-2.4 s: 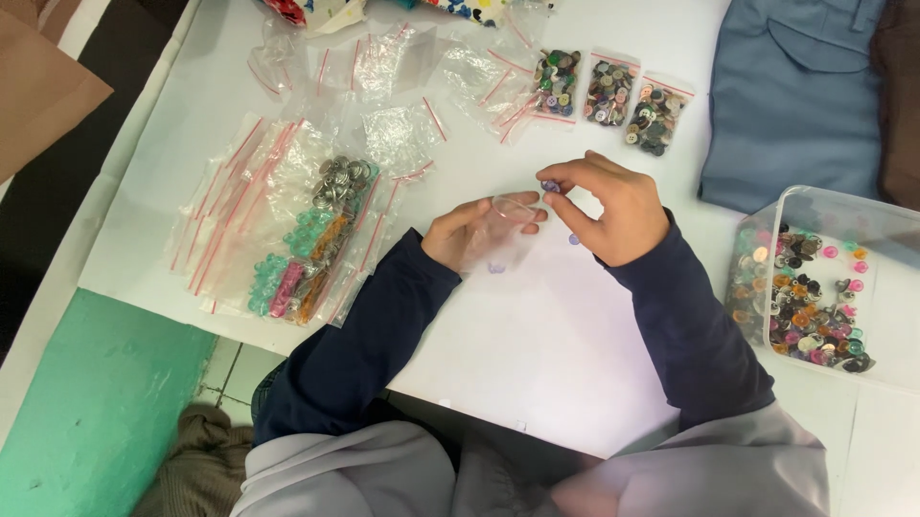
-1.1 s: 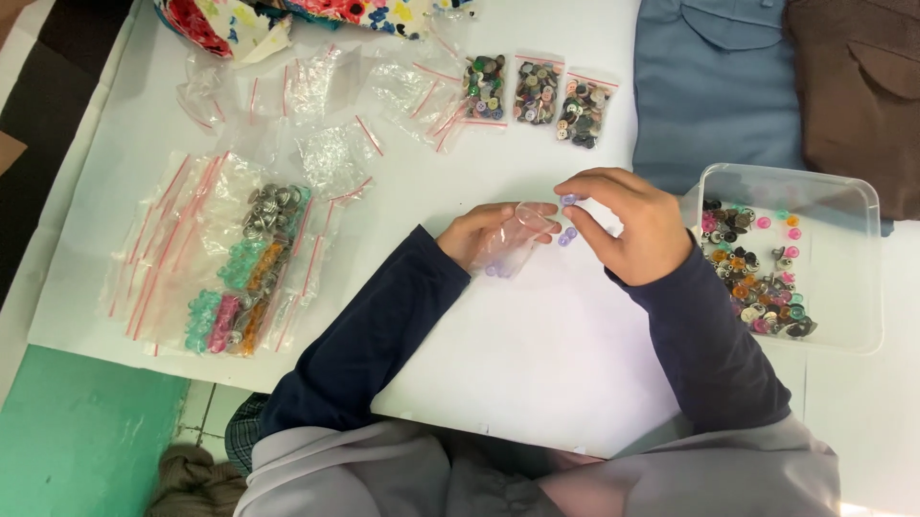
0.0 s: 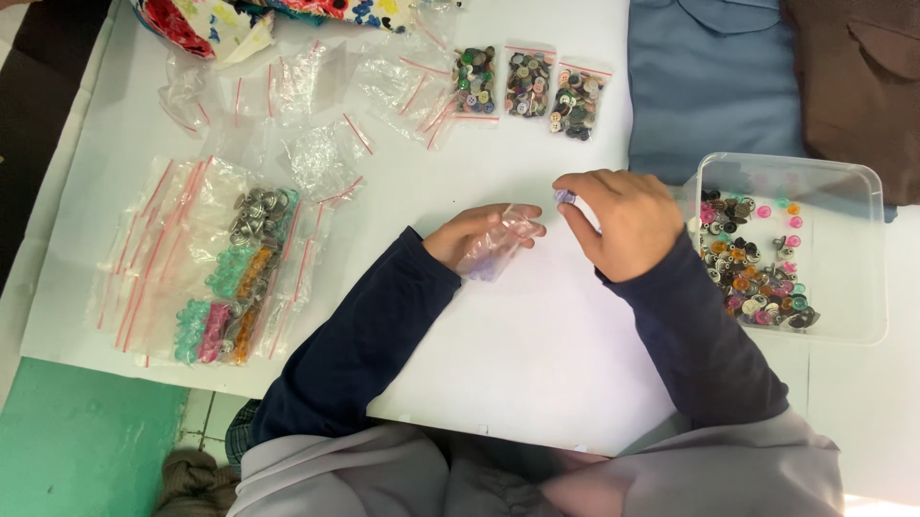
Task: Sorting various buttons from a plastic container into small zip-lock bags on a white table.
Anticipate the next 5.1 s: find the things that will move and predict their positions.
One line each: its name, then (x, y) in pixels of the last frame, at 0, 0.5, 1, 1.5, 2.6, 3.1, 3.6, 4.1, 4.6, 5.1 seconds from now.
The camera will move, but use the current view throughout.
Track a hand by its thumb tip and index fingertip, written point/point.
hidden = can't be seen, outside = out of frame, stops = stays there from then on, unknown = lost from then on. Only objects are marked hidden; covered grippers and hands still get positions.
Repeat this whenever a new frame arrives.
small zip bag of purple buttons: (497, 246) (511, 254) (490, 233) (500, 252) (530, 192) (538, 205) (543, 197) (527, 187) (521, 191) (520, 188)
left hand: (502, 216)/(538, 211) (508, 229)/(542, 221) (479, 193)/(525, 191) (499, 217)/(534, 217) (513, 237)/(510, 210) (506, 238)/(509, 215) (518, 238)/(516, 213) (508, 220)/(504, 199) (510, 221)/(506, 211) (517, 229)/(503, 214)
right hand: (565, 205)/(563, 186) (576, 200)/(571, 193) (588, 234)/(589, 235) (525, 223)/(521, 218) (522, 218)/(525, 207) (516, 234)/(521, 214) (524, 227)/(533, 198) (534, 216)/(535, 193) (532, 220)/(534, 201) (541, 209)/(536, 208)

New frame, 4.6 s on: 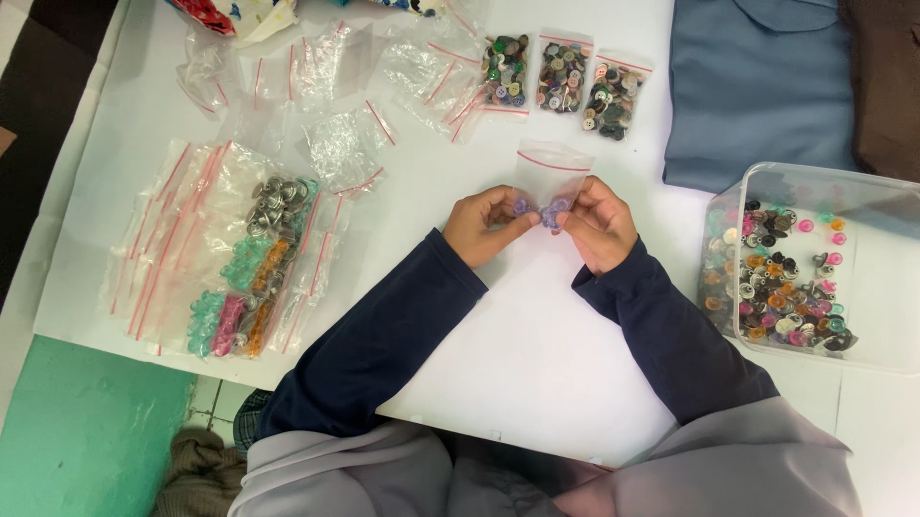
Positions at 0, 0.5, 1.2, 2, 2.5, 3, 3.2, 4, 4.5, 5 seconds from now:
small zip bag of purple buttons: (548, 187) (548, 184) (544, 198) (548, 192) (553, 187) (546, 202) (552, 225) (511, 323) (446, 362) (204, 341)
left hand: (535, 217)/(531, 207) (542, 227)/(528, 210) (540, 231)/(536, 223) (537, 225)/(535, 215) (535, 214)/(535, 203) (525, 214)/(518, 222) (530, 238)/(521, 243) (496, 286)/(498, 302) (432, 326)/(441, 337) (172, 325)/(202, 338)
right hand: (558, 218)/(561, 198) (568, 207)/(563, 206) (557, 213)/(552, 209) (548, 218)/(555, 193) (555, 215)/(557, 202) (562, 211)/(553, 208) (577, 202)/(558, 211) (524, 288)/(512, 314) (462, 309)/(461, 321) (311, 311)/(306, 310)

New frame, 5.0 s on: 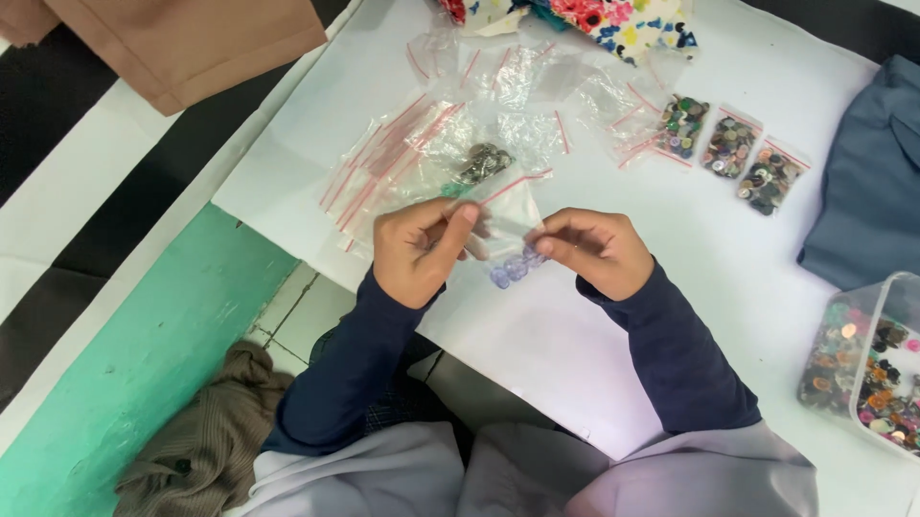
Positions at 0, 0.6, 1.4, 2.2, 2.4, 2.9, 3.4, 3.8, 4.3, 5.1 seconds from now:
small zip bag of purple buttons: (506, 223) (430, 173) (423, 150) (423, 150) (423, 150) (423, 150) (423, 150) (423, 150) (420, 162) (432, 168)
zip bag of teal buttons: hidden hidden (396, 222) (399, 201) (399, 201) (399, 201) (407, 213) (423, 214) (411, 217) (411, 217)
left hand: (473, 205)/(483, 224) (417, 232)/(404, 211) (397, 247)/(399, 202) (425, 247)/(400, 211) (427, 243)/(400, 211) (402, 248)/(384, 230) (408, 246)/(398, 243) (438, 266)/(394, 244) (428, 250)/(378, 240) (438, 246)/(400, 219)
right hand: (540, 240)/(532, 239) (466, 165)/(460, 146) (424, 222)/(416, 202) (435, 207)/(426, 190) (433, 215)/(410, 196) (431, 208)/(407, 198) (425, 192)/(412, 195) (440, 216)/(417, 192) (456, 193)/(429, 164) (457, 182)/(451, 176)

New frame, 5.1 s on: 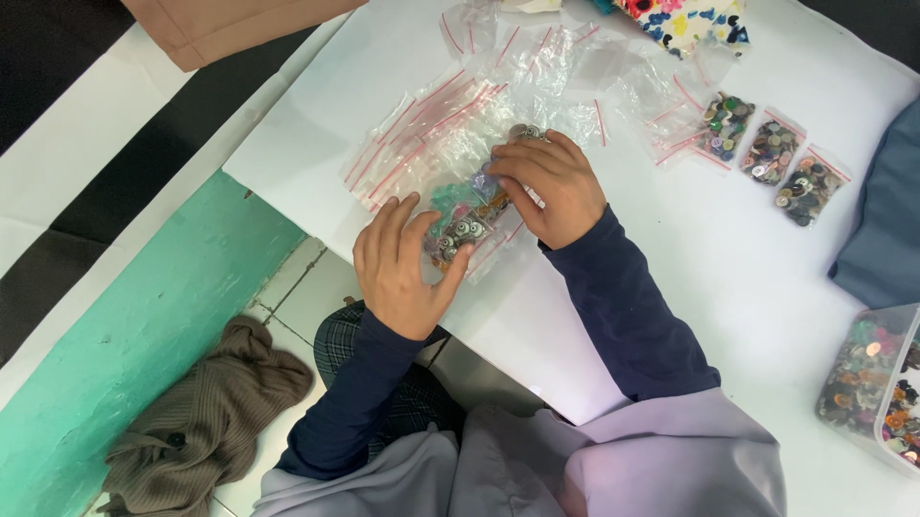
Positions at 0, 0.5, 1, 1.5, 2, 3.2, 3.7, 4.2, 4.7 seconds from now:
left hand: (473, 243)/(437, 213) (486, 258)/(461, 233) (578, 294)/(579, 276) (697, 329)/(716, 314) (919, 447)/outside outside (831, 422)/outside (879, 372)/(898, 376) (883, 416)/outside
right hand: (496, 176)/(491, 169) (529, 185)/(522, 161) (592, 286)/(589, 275) (736, 334)/(760, 311) outside (902, 410)/(909, 394) (855, 434)/outside (863, 415)/(878, 403) (900, 429)/outside

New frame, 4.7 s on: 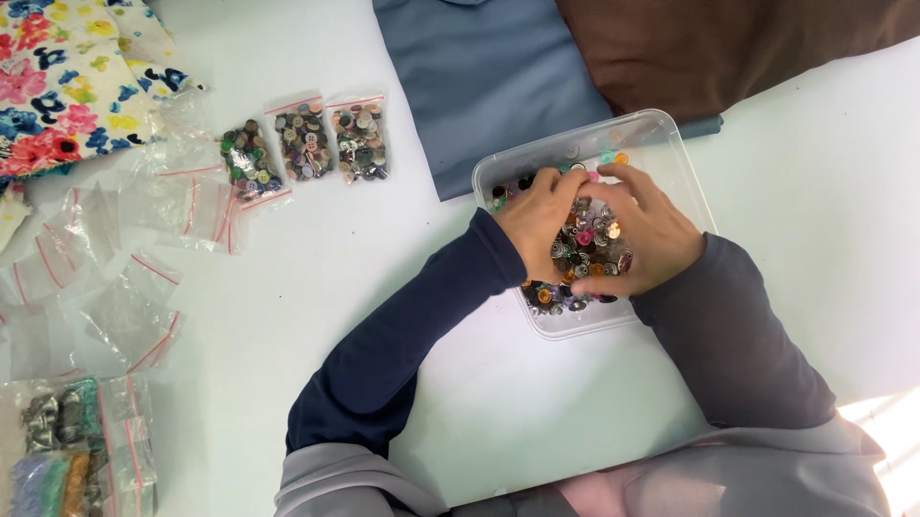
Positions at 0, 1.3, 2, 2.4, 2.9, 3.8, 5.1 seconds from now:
dark round button: hidden hidden (585, 205) (440, 237) (368, 297) (371, 291) (370, 285)
dark round button: hidden hidden hidden (523, 273) (391, 294) (407, 270) (409, 269)
left hand: (563, 276)/(590, 182) (572, 261)/(551, 254) (582, 208)/(598, 197) (436, 253)/(435, 239) (357, 306)/(354, 301) (364, 303)/(355, 295) (520, 299)/(515, 267)
right hand: (567, 289)/(579, 184) (593, 272)/(595, 241) (592, 226)/(609, 213) (521, 297)/(510, 287) (374, 313)/(372, 311) (394, 290)/(392, 281) (554, 240)/(537, 217)

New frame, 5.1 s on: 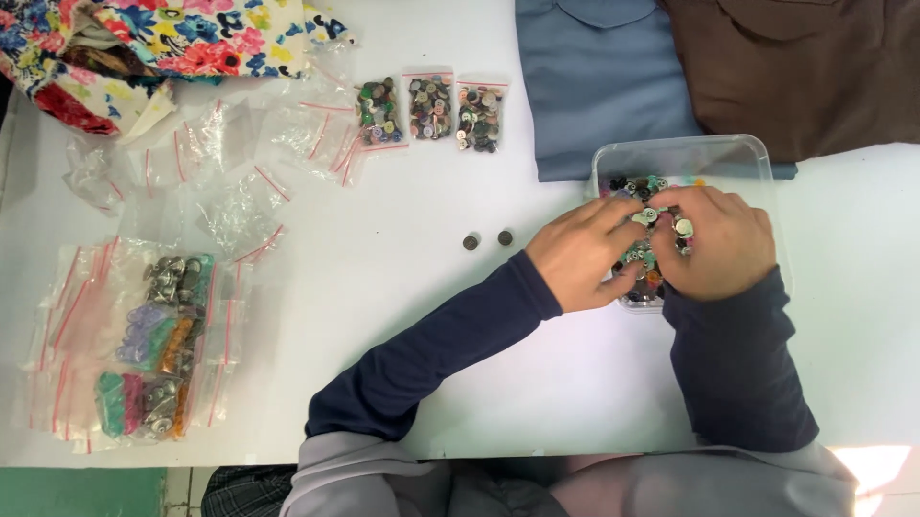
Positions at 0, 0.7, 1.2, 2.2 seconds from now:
left hand: (637, 264)/(640, 235) (628, 223)/(626, 240) (624, 217)/(628, 230) (605, 214)/(605, 209)
right hand: (670, 224)/(659, 203) (636, 250)/(633, 233) (648, 253)/(645, 241) (639, 204)/(640, 200)

